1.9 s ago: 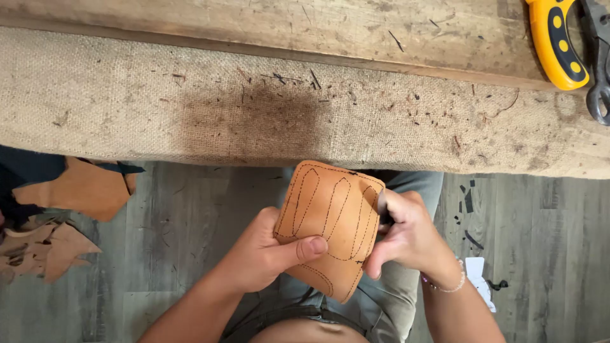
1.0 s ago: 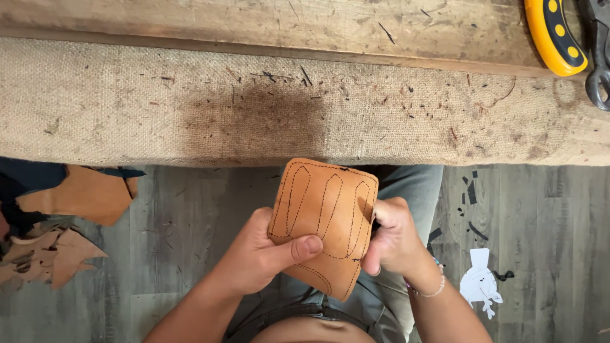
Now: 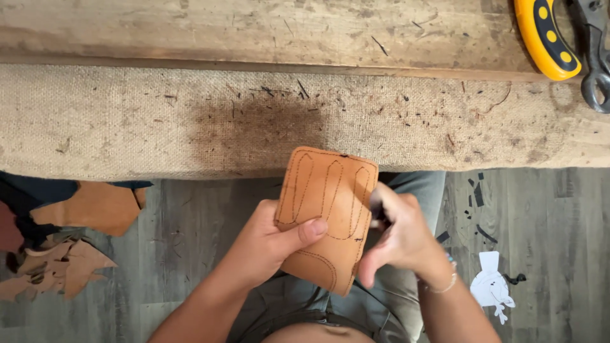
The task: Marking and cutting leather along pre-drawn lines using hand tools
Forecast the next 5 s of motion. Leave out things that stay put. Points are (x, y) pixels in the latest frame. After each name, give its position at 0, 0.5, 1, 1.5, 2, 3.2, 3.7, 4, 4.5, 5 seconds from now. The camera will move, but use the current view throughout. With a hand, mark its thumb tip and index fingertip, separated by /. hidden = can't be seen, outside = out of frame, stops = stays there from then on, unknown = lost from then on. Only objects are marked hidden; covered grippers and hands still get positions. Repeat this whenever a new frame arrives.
tan stitched leather panel: (328, 215) (335, 217) (332, 216) (337, 219) (337, 217) (341, 205) stops
dark-handled leather knife: (377, 210) (382, 215) (377, 226) (384, 222) (383, 222) (384, 218) (379, 229) (383, 223) (375, 233) (383, 227)
left hand: (323, 226)/(331, 218) (330, 230)/(339, 217) (326, 229)/(335, 215) (331, 233)/(338, 224) (331, 231)/(338, 223) (337, 215)/(345, 208) (336, 211)/(345, 201) (339, 214)/(346, 205) (338, 211)/(345, 200) (340, 216)/(347, 203)
right hand: (372, 284)/(378, 220) (383, 293)/(368, 215) (374, 292)/(348, 219) (382, 295)/(364, 214) (384, 288)/(356, 221) (383, 304)/(361, 199) (381, 300)/(360, 213) (386, 299)/(360, 209) (386, 292)/(353, 219) (387, 298)/(363, 214)

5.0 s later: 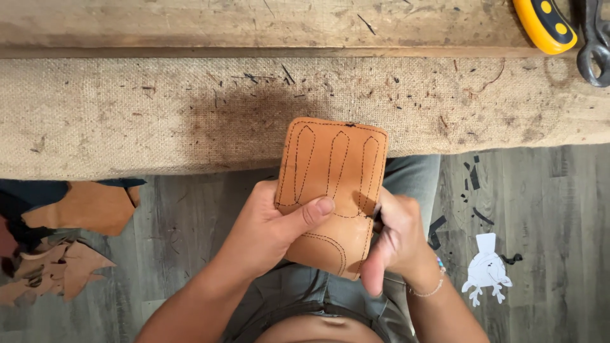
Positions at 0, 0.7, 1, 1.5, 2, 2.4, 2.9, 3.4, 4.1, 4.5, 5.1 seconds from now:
tan stitched leather panel: (333, 192) (335, 189) (322, 177) (318, 195) (313, 200) (313, 198) (309, 196) (306, 196) (307, 195) (307, 194) (302, 195)
dark-handled leather knife: (376, 215) (369, 249) (370, 235) (370, 232) (355, 192) (353, 199) (350, 207) (352, 189) (349, 203) (349, 210) (349, 199)
left hand: (331, 206)/(339, 193) (332, 202)/(340, 191) (316, 167)/(328, 153) (306, 219)/(309, 210) (302, 223)/(306, 213) (303, 220)/(308, 211) (300, 220)/(304, 209) (298, 220)/(302, 208) (300, 220)/(302, 208) (301, 218)/(304, 207) (296, 219)/(298, 209)
right hand: (382, 287)/(356, 203) (380, 276)/(359, 231) (344, 269)/(351, 235) (376, 229)/(358, 228) (348, 255)/(351, 205) (361, 243)/(333, 200) (354, 233)/(333, 210) (362, 248)/(339, 188) (365, 244)/(324, 179) (362, 237)/(319, 188) (354, 253)/(331, 198)

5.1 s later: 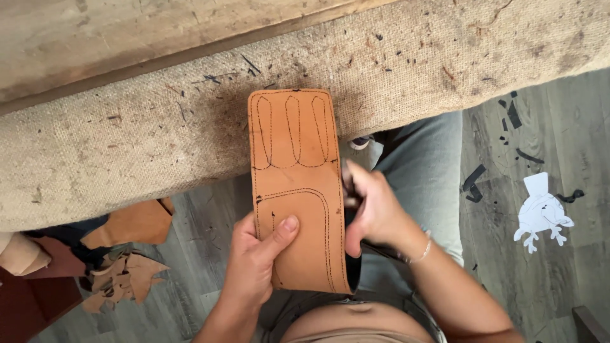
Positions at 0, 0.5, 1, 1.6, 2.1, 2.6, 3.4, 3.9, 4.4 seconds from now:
tan stitched leather panel: (298, 191) (300, 191) (300, 187) (290, 185) (297, 202) (295, 203) (288, 198) (290, 193) (283, 187)
dark-handled leather knife: (348, 189) (344, 187) (347, 197) (343, 207) (408, 156) (394, 151) (330, 177) (334, 187) (332, 221)
left hand: (295, 220)/(299, 207) (296, 220)/(300, 205) (296, 217)/(298, 200) (288, 217)/(289, 199) (292, 236)/(297, 219) (283, 236)/(292, 219) (280, 224)/(287, 206) (282, 219)/(289, 202) (276, 215)/(278, 195)
right hand: (359, 250)/(331, 188) (362, 245)/(337, 193) (363, 242)/(318, 179) (354, 231)/(327, 216) (370, 146)/(394, 148) (389, 181)/(369, 189) (345, 228)/(327, 194) (343, 224)/(334, 199) (343, 251)/(337, 224)

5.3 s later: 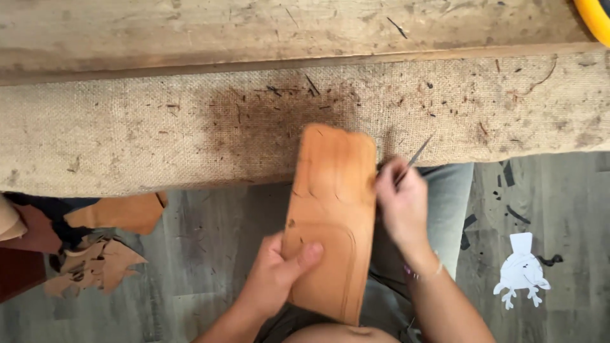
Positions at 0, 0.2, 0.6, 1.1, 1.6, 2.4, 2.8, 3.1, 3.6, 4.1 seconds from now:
tan stitched leather panel: (331, 224) (329, 226) (305, 173) (317, 180) (334, 146) (321, 158) (319, 159) (318, 158) (321, 161) (320, 162)
dark-handled leather knife: (405, 170) (416, 165) (399, 274) (394, 296) (392, 250) (377, 173) (378, 174) (374, 180) (368, 178) (366, 180)
left hand: (318, 249)/(326, 236) (314, 256)/(324, 242) (287, 192)/(296, 173) (313, 251)/(313, 210) (332, 211)/(335, 201) (300, 226)/(323, 215) (301, 224)/(314, 206) (300, 223)/(313, 206) (302, 229)/(315, 211) (301, 228)/(315, 214)
right hand: (379, 175)/(384, 185) (390, 164)/(388, 167) (358, 276)/(372, 271) (356, 289)/(369, 297) (358, 253)/(368, 265) (363, 235)/(372, 186) (367, 248)/(373, 179) (370, 250)/(355, 151) (357, 248)/(344, 154) (351, 251)/(347, 143)

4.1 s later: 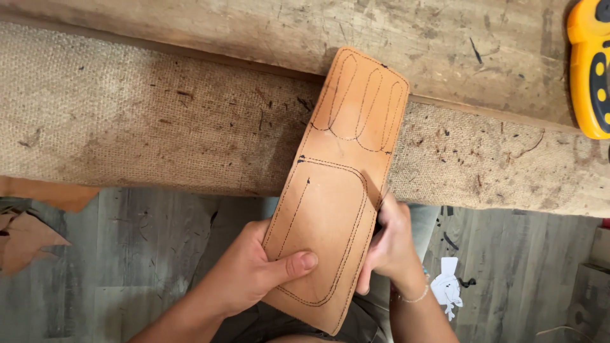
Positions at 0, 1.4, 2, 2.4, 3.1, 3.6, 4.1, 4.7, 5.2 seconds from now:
dark-handled leather knife: (379, 215) (379, 217) (385, 222) (378, 234) (381, 225) (375, 225) (374, 230) (370, 238) (370, 235)
right hand: (360, 288)/(360, 172) (370, 289)/(364, 248) (370, 295)/(355, 229) (373, 295)/(357, 250) (371, 287)/(358, 196) (374, 308)/(356, 199) (374, 302)/(356, 205) (371, 297)/(350, 212) (371, 299)/(350, 212)

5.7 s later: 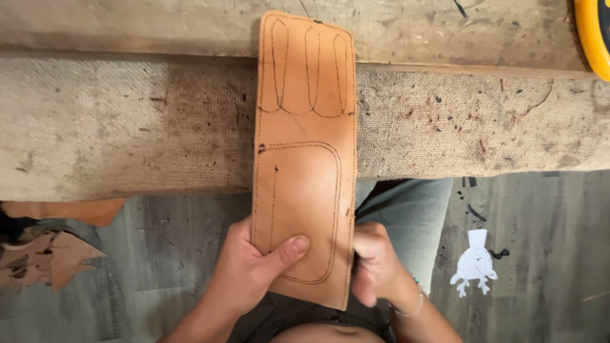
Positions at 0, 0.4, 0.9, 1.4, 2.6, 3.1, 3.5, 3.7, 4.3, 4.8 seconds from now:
tan stitched leather panel: (305, 162) (304, 187) (314, 186) (312, 190) (314, 190) (315, 188) stops
dark-handled leather knife: (356, 255) (498, 183) (394, 222) (366, 234) (360, 239) (361, 275) (357, 259) (357, 257) (358, 263) (362, 273)
left hand: (304, 243)/(303, 223) (302, 261)/(302, 237) (312, 262)/(315, 240) (310, 262)/(312, 245) (311, 263)/(312, 243) (313, 263)/(312, 243) (315, 263)/(317, 241) stops
right hand: (372, 299)/(353, 260) (490, 138)/(509, 171) (357, 233)/(363, 227) (353, 281)/(363, 237) (369, 302)/(337, 209) (368, 306)/(360, 275) (365, 323)/(380, 256) (370, 321)/(355, 247) (371, 319)/(357, 262) (369, 328)/(352, 257)

